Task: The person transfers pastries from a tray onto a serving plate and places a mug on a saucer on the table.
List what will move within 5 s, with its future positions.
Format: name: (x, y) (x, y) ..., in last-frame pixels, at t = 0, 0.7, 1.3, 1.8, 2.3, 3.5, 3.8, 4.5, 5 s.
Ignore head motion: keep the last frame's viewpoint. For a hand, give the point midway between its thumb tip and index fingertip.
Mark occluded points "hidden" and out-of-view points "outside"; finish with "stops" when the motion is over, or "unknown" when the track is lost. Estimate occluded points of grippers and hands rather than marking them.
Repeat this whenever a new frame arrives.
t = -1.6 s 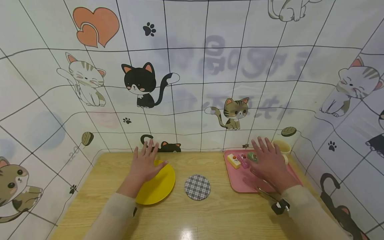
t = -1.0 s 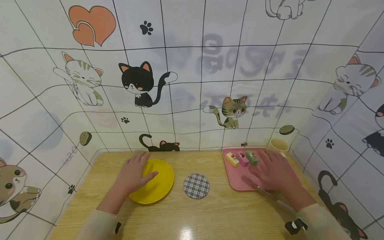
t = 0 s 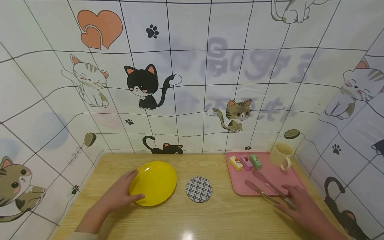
metal serving tongs: (272, 191) (273, 193) (273, 193) (273, 194) (268, 186) (253, 177) (252, 176) (252, 175) (250, 172)
right hand: (280, 197) (285, 204) (287, 204) (289, 206) (284, 200) (265, 187) (264, 187) (264, 189) (264, 185)

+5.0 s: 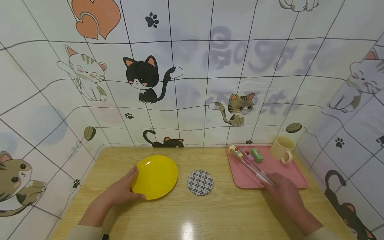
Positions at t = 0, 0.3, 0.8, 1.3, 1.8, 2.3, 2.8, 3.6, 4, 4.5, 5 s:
metal serving tongs: (253, 167) (249, 167) (239, 167) (226, 167) (212, 165) (198, 165) (186, 165) (175, 164) (174, 165) (174, 166) (178, 163)
yellow cake slice: (236, 151) (232, 151) (221, 153) (206, 155) (192, 156) (178, 156) (167, 158) (157, 160) stops
right hand: (265, 179) (263, 180) (252, 178) (240, 176) (227, 173) (214, 171) (201, 171) (189, 170) (188, 171) (189, 171) (192, 170)

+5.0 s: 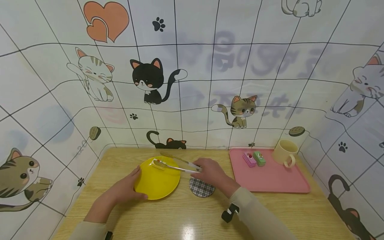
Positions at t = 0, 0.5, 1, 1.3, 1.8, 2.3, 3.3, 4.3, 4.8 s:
metal serving tongs: (181, 164) (192, 163) (210, 164) (223, 165) (245, 165) (260, 168) (264, 174) (263, 172) (257, 171)
pink cake slice: (250, 159) (250, 159) (250, 159) (250, 159) (250, 159) (250, 159) (250, 159) (249, 156) (243, 156)
right hand: (194, 171) (205, 171) (223, 172) (236, 173) (256, 174) (270, 178) (275, 183) (275, 184) (270, 184)

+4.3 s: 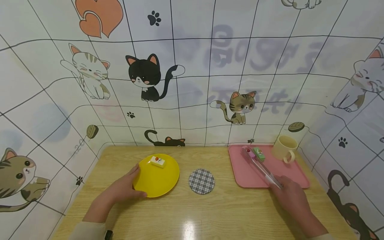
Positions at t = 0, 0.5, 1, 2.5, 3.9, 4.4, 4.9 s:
metal serving tongs: (262, 169) (256, 168) (244, 169) (192, 172) (166, 173) stops
pink cake slice: (248, 153) (242, 152) (227, 153) (172, 164) (151, 166) stops
right hand: (274, 180) (270, 180) (258, 179) (207, 178) (180, 180) stops

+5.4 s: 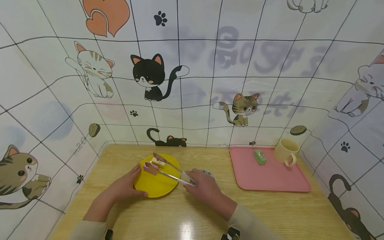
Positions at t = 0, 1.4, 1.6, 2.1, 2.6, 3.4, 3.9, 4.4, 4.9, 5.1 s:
metal serving tongs: (172, 171) (267, 163) (271, 165) (277, 170) (275, 172) (272, 174) (270, 172) (263, 171) (249, 172) (244, 173)
green cake slice: (260, 157) (260, 157) (260, 157) (260, 157) (260, 157) (259, 156) (257, 153) (248, 153) (232, 155) (225, 157)
right hand: (186, 179) (276, 175) (281, 176) (287, 180) (285, 184) (284, 185) (283, 185) (275, 184) (264, 183) (259, 183)

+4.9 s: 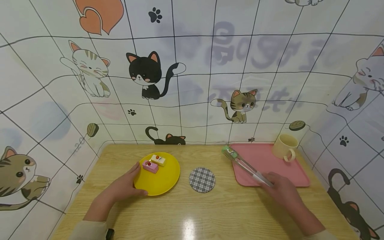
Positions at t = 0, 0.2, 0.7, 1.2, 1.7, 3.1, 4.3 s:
metal serving tongs: (248, 169) (243, 170) (228, 170) (210, 173) (197, 174) (175, 180) (178, 176)
green cake slice: (230, 152) (224, 154) (208, 158) (190, 163) (175, 168) (155, 177) (156, 176)
right hand: (263, 179) (258, 179) (242, 178) (228, 178) (214, 178) (192, 183) (197, 181)

